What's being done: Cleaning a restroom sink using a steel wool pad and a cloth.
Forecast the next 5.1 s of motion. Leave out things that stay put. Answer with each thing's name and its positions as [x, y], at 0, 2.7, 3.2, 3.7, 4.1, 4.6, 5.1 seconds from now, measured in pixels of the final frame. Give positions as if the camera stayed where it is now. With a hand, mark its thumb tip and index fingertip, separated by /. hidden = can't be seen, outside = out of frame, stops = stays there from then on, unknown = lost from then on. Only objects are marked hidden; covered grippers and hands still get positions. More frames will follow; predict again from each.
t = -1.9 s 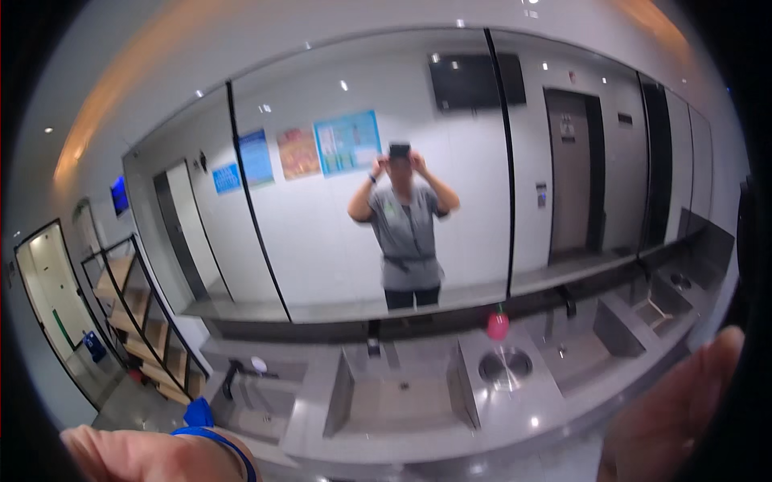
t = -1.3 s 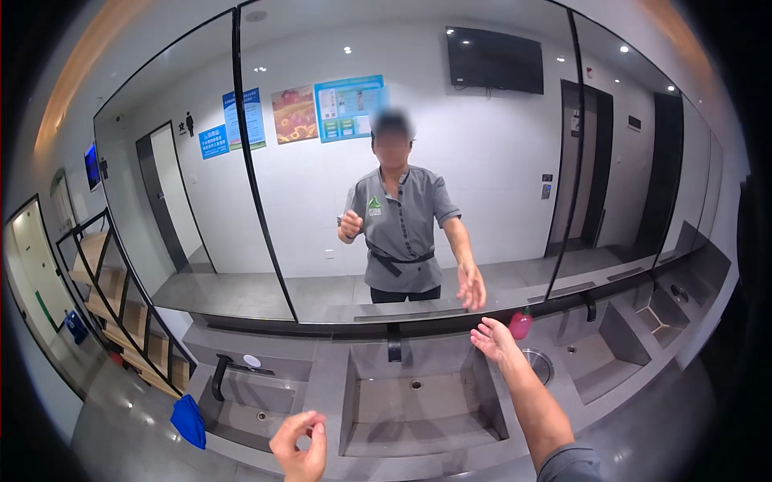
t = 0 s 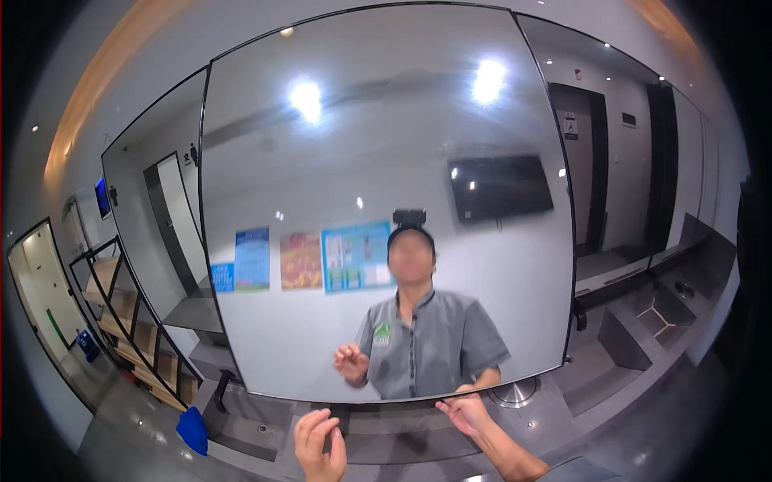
mirrored cabinet door: [386, 205] hidden hidden hidden [328, 321] [383, 267] [393, 246]
steel wool pad: hidden [505, 181] [574, 238] hidden outside [448, 359] [446, 334]
right hand: [451, 407]/[454, 389] [507, 186]/[515, 177] [591, 234]/[582, 218] unknown

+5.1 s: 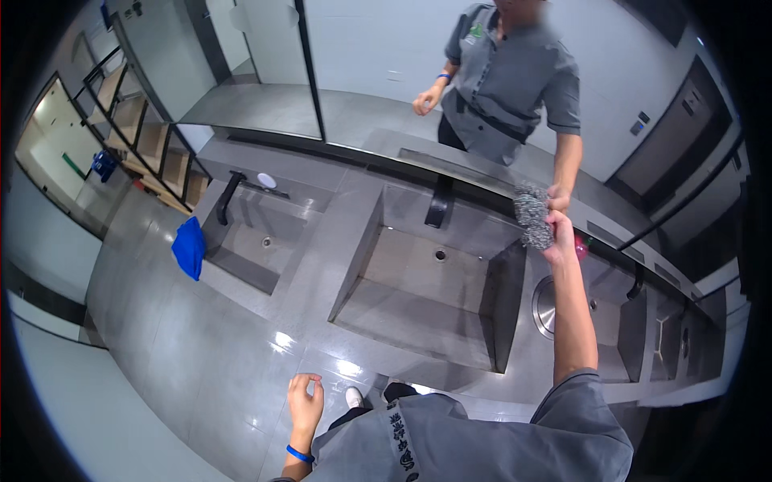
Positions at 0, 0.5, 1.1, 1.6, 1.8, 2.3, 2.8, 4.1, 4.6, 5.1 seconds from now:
steel wool pad: [533, 221] [555, 293] [573, 309] [567, 335] [564, 339] [550, 353] [551, 350] [555, 352] [549, 359] [530, 352]
pink soap bottle with green pump: [580, 247] [580, 247] [580, 247] [562, 245] [572, 262] [564, 333] [562, 331] [563, 333] [562, 263] [544, 244]
left hand: [317, 386]/[317, 383] [386, 336]/[389, 332] [570, 251]/[571, 240] [565, 228]/[566, 221] [570, 247]/[564, 245] [559, 331]/[552, 334] [553, 338]/[553, 335] [556, 335]/[554, 338] [568, 250]/[563, 249] [408, 238]/[425, 233]
right hand: [545, 216]/[532, 202] [560, 296]/[561, 287] [581, 316]/[580, 306] [574, 345]/[573, 334] [571, 346]/[567, 334] [558, 357]/[553, 345] [560, 354]/[555, 343] [562, 355]/[561, 346] [558, 365]/[558, 358] [541, 357]/[541, 348]

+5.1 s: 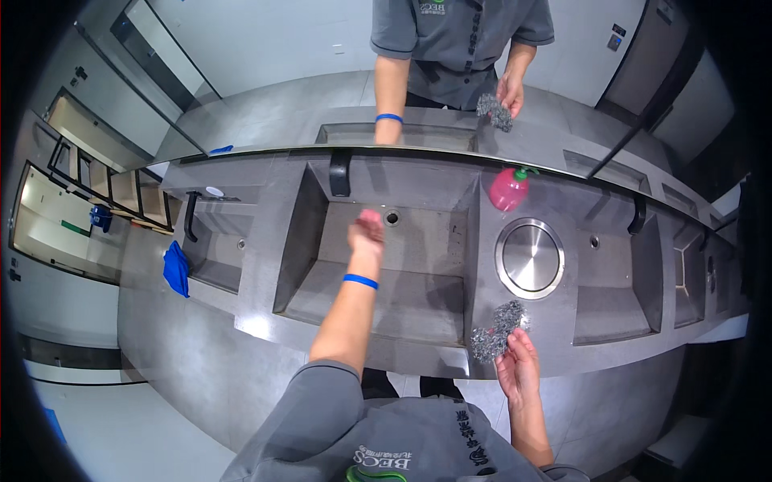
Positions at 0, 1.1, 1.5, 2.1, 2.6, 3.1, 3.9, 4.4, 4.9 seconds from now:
steel wool pad: [497, 331] [379, 232] [463, 258] [461, 241] [479, 233] [461, 220] [353, 240] [341, 191] [401, 200]
left hand: [357, 212]/[371, 203] [303, 246]/[305, 235] [300, 254]/[298, 237] [297, 256]/[297, 240] [294, 257]/[294, 240] [297, 257]/[296, 240] stops
right hand: [512, 337]/[513, 326] [384, 231]/[389, 226] [456, 270]/[456, 260] [460, 250]/[462, 248] [473, 240]/[476, 236] [463, 218]/[461, 219] [346, 254]/[340, 251] [344, 179]/[348, 178] [407, 204]/[406, 200]

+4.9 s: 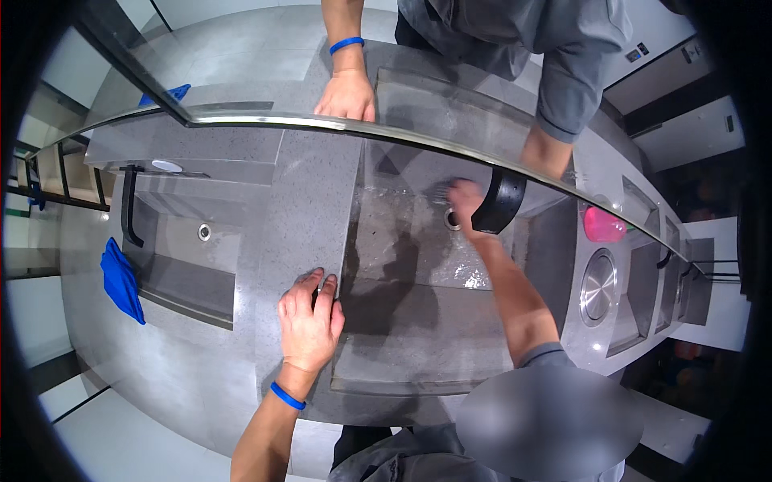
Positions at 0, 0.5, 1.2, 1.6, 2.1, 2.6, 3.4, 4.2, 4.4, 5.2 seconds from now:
steel wool pad: [446, 193] [370, 205] [366, 277] [467, 298] [511, 314] [524, 279] [531, 204] [465, 221] [357, 223] [376, 185]
left hand: [335, 308]/[332, 280] [329, 307]/[327, 281] [330, 304]/[326, 279] [329, 301]/[329, 277] [321, 305]/[321, 279] [315, 308]/[317, 282] [330, 306]/[332, 278] [320, 310]/[320, 282] [324, 307]/[326, 280] [329, 308]/[330, 279]
right hand: [457, 200]/[454, 193] [365, 219]/[361, 209] [364, 300]/[352, 291] [470, 317]/[463, 305] [519, 325]/[519, 322] [525, 296]/[521, 283] [546, 201]/[544, 198] [471, 216]/[472, 210] [386, 223]/[382, 216] [370, 202]/[368, 196]

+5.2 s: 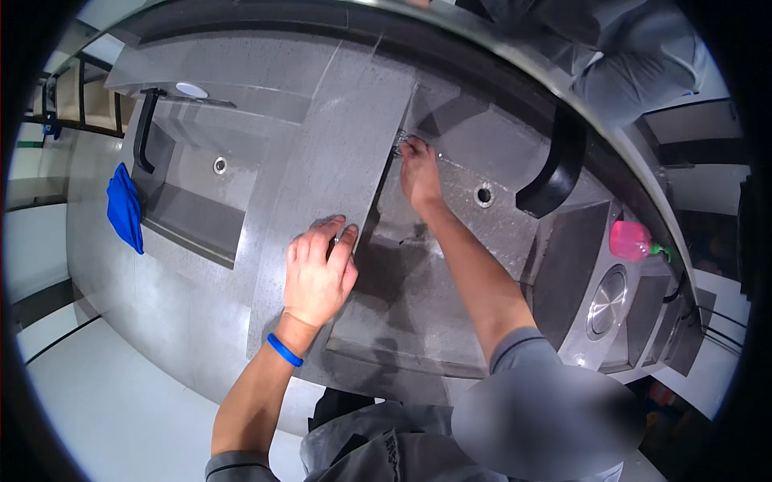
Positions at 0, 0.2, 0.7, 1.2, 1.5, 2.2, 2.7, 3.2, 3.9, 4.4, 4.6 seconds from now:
steel wool pad: [409, 146] [387, 205] [408, 234] [470, 249] [529, 215] [455, 163] [477, 158] [463, 132] [439, 175] [457, 192] [455, 182]
right hand: [399, 161]/[398, 155] [380, 217]/[378, 206] [422, 250]/[421, 236] [479, 268]/[479, 256] [521, 220]/[521, 218] [490, 165]/[487, 160] [481, 144]/[496, 148] [454, 138]/[470, 128] [461, 187]/[450, 174] [473, 197]/[464, 187] [468, 190]/[460, 183]

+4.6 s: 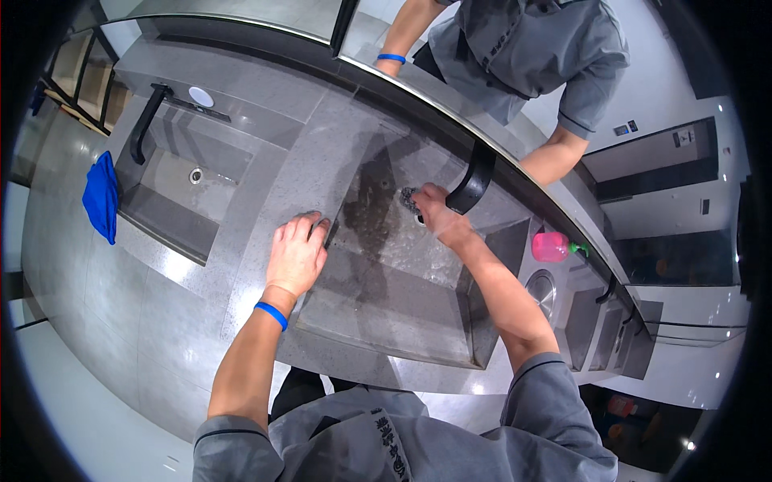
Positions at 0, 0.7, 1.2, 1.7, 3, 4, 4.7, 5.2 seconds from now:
steel wool pad: [411, 200] [407, 230] [352, 241] [360, 195] [466, 266] [473, 302] [407, 256] [460, 292]
left hand: [322, 249]/[327, 223] [321, 249]/[328, 225] [319, 249]/[327, 224] [313, 249]/[323, 225] [305, 248]/[316, 225] [306, 245]/[318, 223] [311, 247]/[323, 224] [316, 247]/[325, 223]
right hand: [421, 206]/[415, 201] [420, 241]/[413, 234] [367, 258]/[358, 245] [344, 204]/[346, 197] [449, 272]/[451, 270] [473, 310]/[473, 302] [408, 273]/[407, 263] [457, 304]/[453, 295]

